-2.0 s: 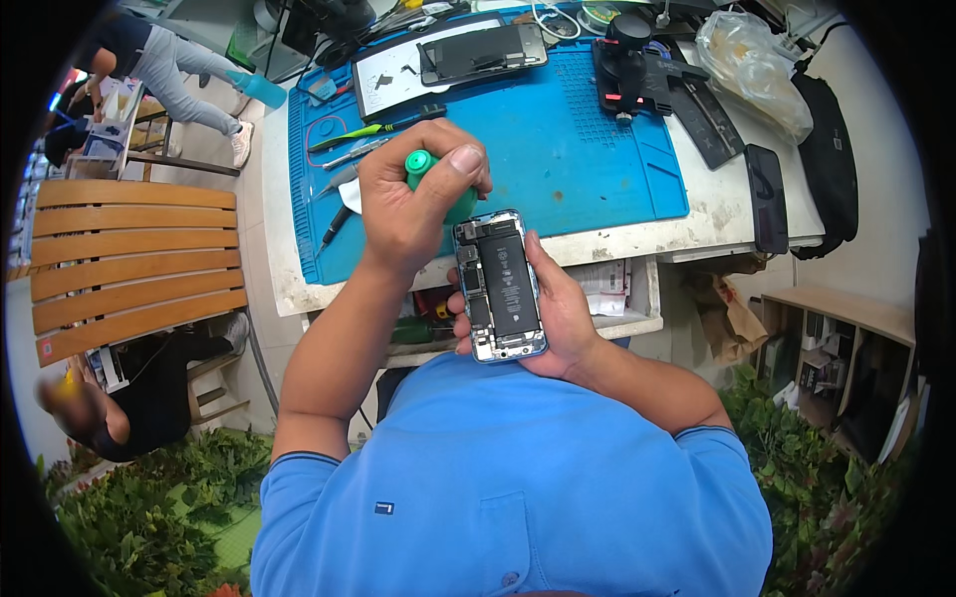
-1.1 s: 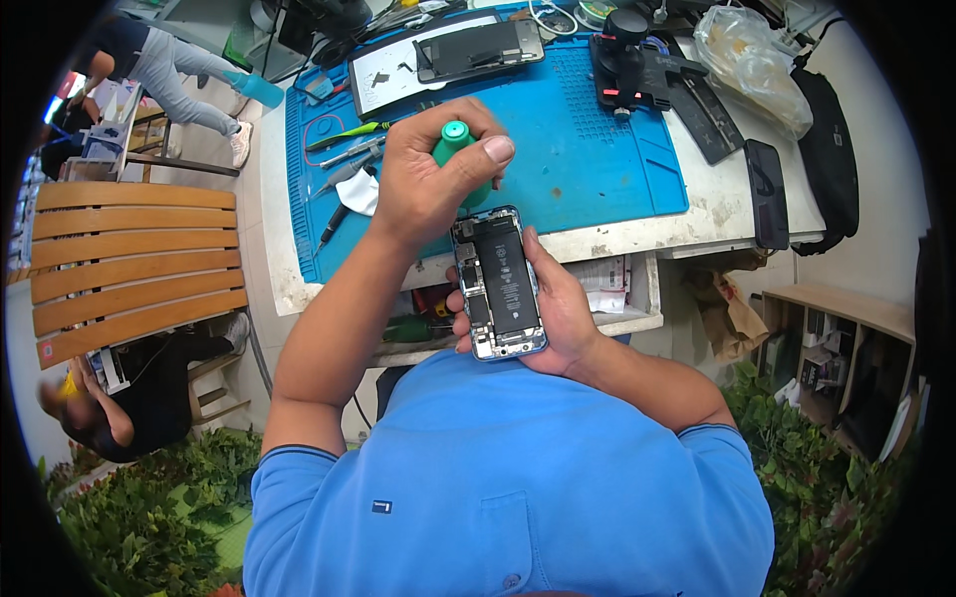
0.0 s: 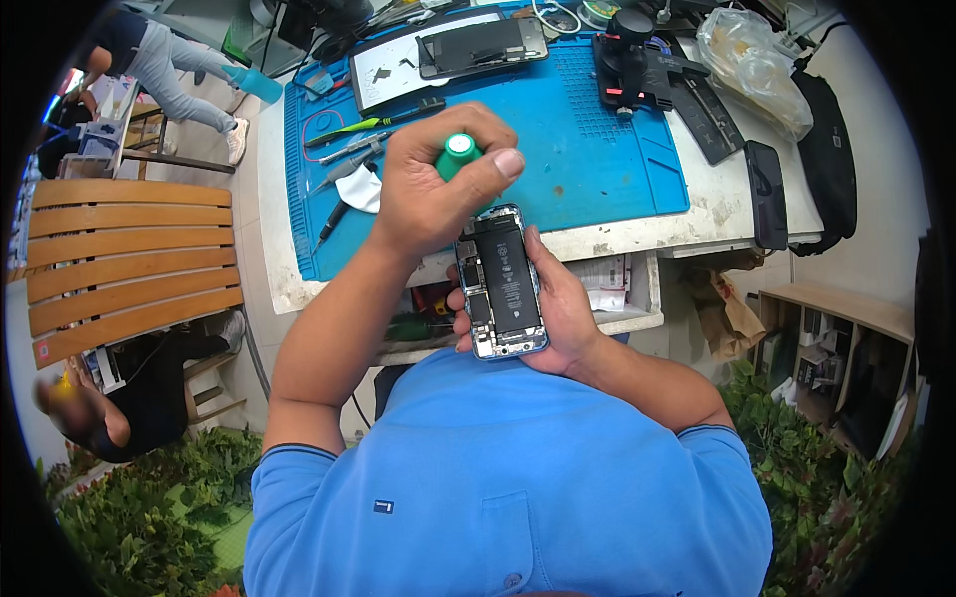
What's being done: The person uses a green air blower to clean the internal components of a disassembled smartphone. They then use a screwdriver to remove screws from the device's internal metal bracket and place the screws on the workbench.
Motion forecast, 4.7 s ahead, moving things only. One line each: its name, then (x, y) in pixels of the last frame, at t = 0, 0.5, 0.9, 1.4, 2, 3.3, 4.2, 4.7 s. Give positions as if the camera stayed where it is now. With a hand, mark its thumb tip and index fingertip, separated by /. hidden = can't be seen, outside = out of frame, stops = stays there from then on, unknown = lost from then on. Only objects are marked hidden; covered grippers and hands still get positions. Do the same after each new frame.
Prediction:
green rubber air blower: (462, 167) (510, 179) (544, 200) (421, 176) (381, 200) (388, 216) (397, 184) (303, 107)
opened smartphone with exposed battery: (500, 282) (501, 285) (502, 283) (504, 285) (504, 288) (503, 284) (505, 281) (581, 204)
left hand: (513, 165)/(503, 169) (568, 204)/(517, 195) (586, 242)/(556, 225) (442, 140)/(462, 156) (374, 166)/(397, 172) (415, 180)/(412, 213) (436, 151)/(422, 155) (316, 124)/(293, 86)
right hand: (533, 226)/(455, 262) (530, 227)/(458, 258) (536, 225)/(457, 259) (534, 226)/(458, 260) (536, 230)/(460, 265) (534, 230)/(458, 262) (534, 229)/(460, 259) (614, 148)/(529, 168)

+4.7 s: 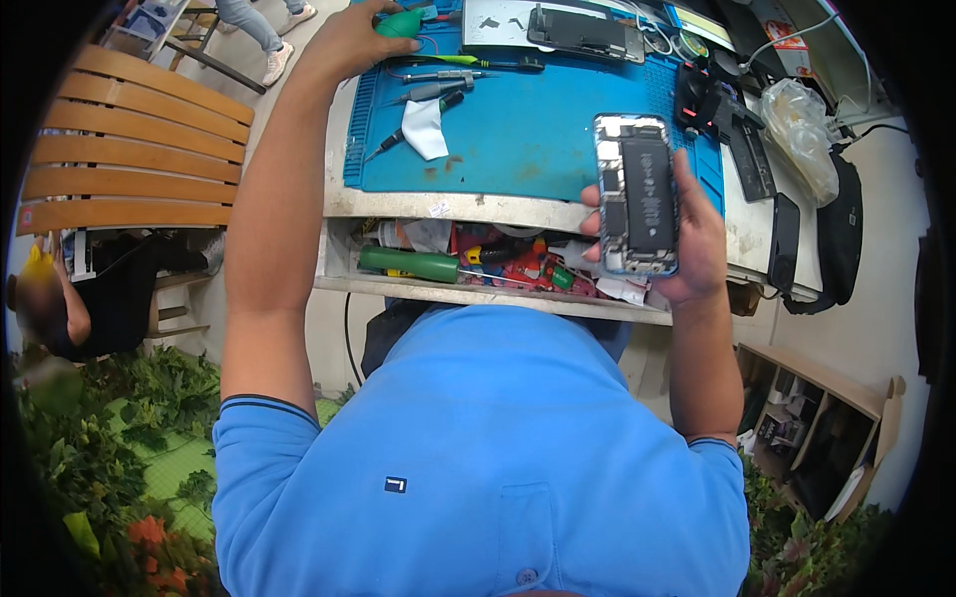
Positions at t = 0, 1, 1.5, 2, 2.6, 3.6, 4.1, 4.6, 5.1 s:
green rubber air blower: (397, 25) (415, 32) (421, 38) stops
opened smartphone with exposed battery: (636, 196) (611, 130) (610, 134) (610, 134) (607, 139) (521, 222) (504, 224) (508, 223) (499, 224)
green electric screwdriver tool: (414, 264) (414, 264) (414, 264) (428, 263) (409, 233) (394, 245) (387, 253) (393, 230) (388, 249)
left hand: (401, 46)/(389, 6) (418, 61)/(422, 6) (402, 64)/(400, 10) (438, 298)/(456, 238) (441, 259)/(439, 205) (403, 210)/(437, 202) (406, 221)/(423, 225) (389, 191)/(432, 176) (403, 233)/(425, 200)
right hand: (683, 155)/(608, 147) (629, 142)/(648, 105) (461, 287)/(493, 279) (512, 286)/(497, 268) (618, 187)/(657, 129) (546, 230)/(512, 238) (531, 224)/(489, 255) (532, 225)/(490, 249) (519, 235)/(481, 258)

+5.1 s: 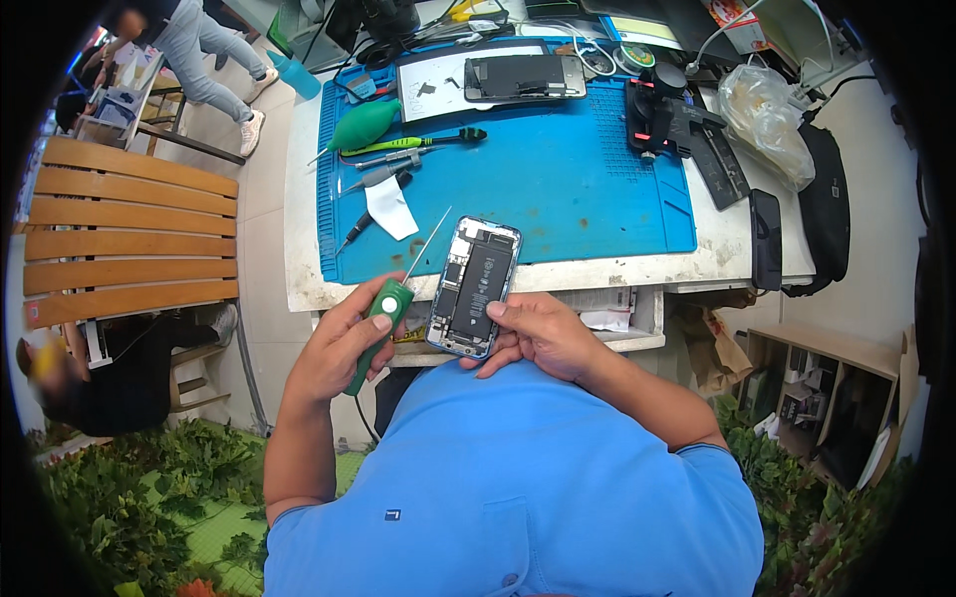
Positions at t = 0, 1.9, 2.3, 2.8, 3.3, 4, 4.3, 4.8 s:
opened smartphone with exposed battery: (475, 288) (484, 256) (487, 251) (488, 253) (476, 269) (475, 270) (475, 272) (485, 254)
green electric screwdriver tool: (378, 328) (397, 264) (412, 307) (388, 309) (362, 323) (361, 319) (360, 316) (328, 275)
left hand: (385, 320)/(402, 279) (425, 280)/(412, 225) (428, 310)/(418, 278) (396, 313)/(382, 294) (372, 324)/(355, 309) (373, 319)/(355, 304) (373, 317)/(355, 300) (342, 283)/(334, 250)
right hand: (493, 299)/(463, 324) (499, 278)/(466, 288) (547, 267)/(516, 288) (538, 288)/(538, 212) (516, 318)/(537, 253) (515, 319)/(535, 254) (516, 318)/(535, 253) (542, 286)/(538, 221)

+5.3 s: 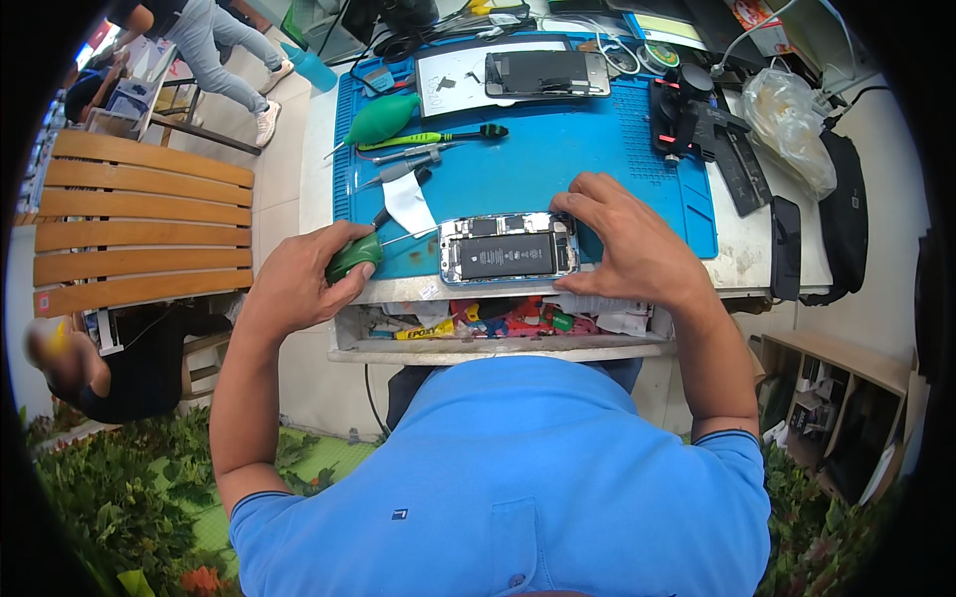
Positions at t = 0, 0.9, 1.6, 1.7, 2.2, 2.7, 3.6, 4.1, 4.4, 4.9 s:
green electric screwdriver tool: (354, 258) (394, 243) (421, 235) (427, 234) (414, 241) (349, 258) (444, 222) (445, 191) (449, 184) (444, 256)
left hand: (365, 271)/(363, 235) (407, 254)/(404, 225) (435, 248)/(432, 215) (440, 248)/(435, 216) (430, 254)/(423, 222) (362, 270)/(359, 239) (457, 238)/(455, 206) (453, 212)/(460, 177) (455, 205)/(463, 173) (443, 288)/(469, 244)
right hand: (566, 281)/(557, 208) (564, 278)/(553, 187) (560, 282)/(561, 167) (559, 282)/(560, 166) (559, 284)/(560, 169) (561, 286)/(559, 173) (558, 282)/(562, 169) (560, 282)/(570, 210) (557, 282)/(568, 208) (569, 319)/(579, 314)

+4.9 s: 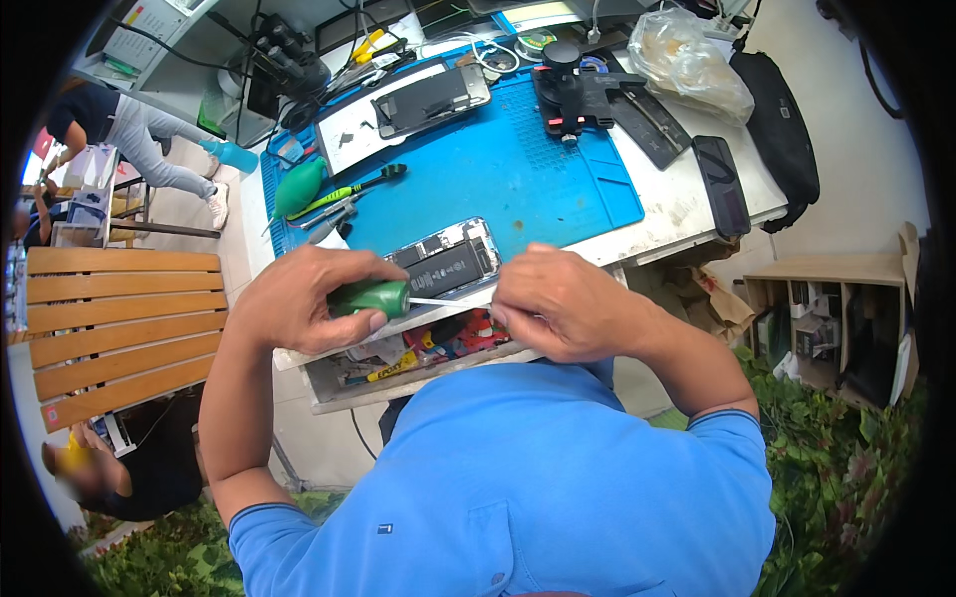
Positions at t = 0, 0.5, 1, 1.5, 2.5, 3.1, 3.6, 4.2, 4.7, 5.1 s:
green electric screwdriver tool: (372, 298) (333, 286) (370, 279) (369, 269) (379, 203) (383, 208) (387, 206) (388, 212) (396, 224) (397, 226)
left hand: (376, 327)/(393, 281) (346, 300)/(350, 264) (384, 291)/(376, 255) (382, 281)/(377, 244) (370, 216)/(396, 183) (374, 223)/(401, 188) (380, 224)/(405, 188) (381, 231)/(408, 196) (388, 243)/(415, 207) (392, 244)/(414, 208)
right hand: (501, 323)/(509, 315) (622, 212)/(621, 199) (625, 211)/(625, 202) (490, 284)/(495, 234) stops

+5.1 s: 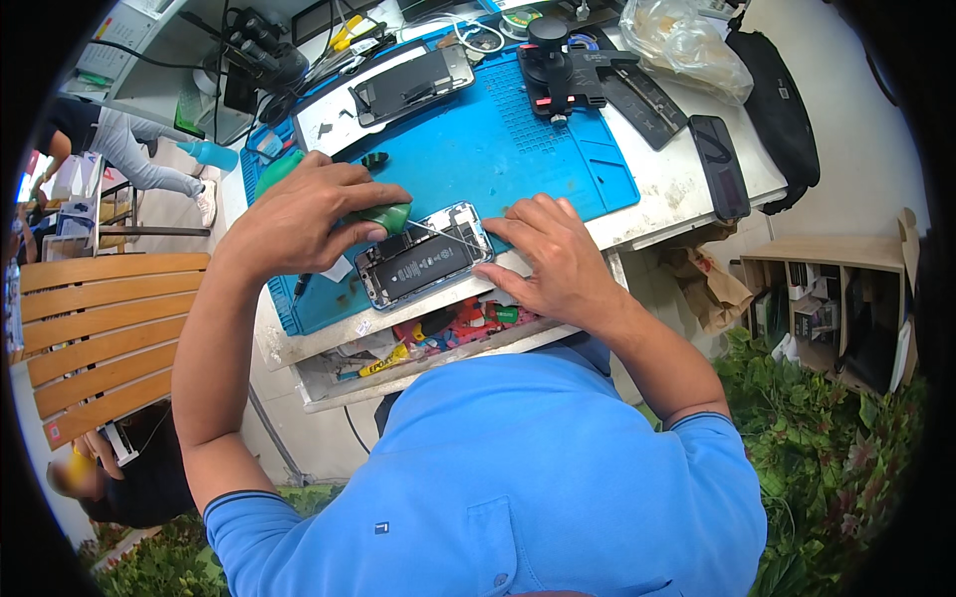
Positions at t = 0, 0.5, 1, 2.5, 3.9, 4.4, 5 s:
opened smartphone with exposed battery: (426, 257) (425, 256) (425, 256) (423, 258) (423, 266) (427, 289) (411, 301)
green electric screwdriver tool: (382, 216) (381, 217) (381, 219) (266, 281) (320, 370) stops
left hand: (378, 235)/(400, 197) (377, 238)/(400, 198) (376, 239)/(398, 201) (272, 301)/(270, 251) (332, 367)/(316, 347) (331, 363)/(315, 345) (333, 359)/(315, 343)
right hand: (483, 274)/(488, 228) (489, 274)/(489, 227) (488, 273)/(486, 228) (449, 269)/(423, 219) (480, 302)/(448, 227) (474, 323)/(475, 254) (444, 346)/(441, 274)

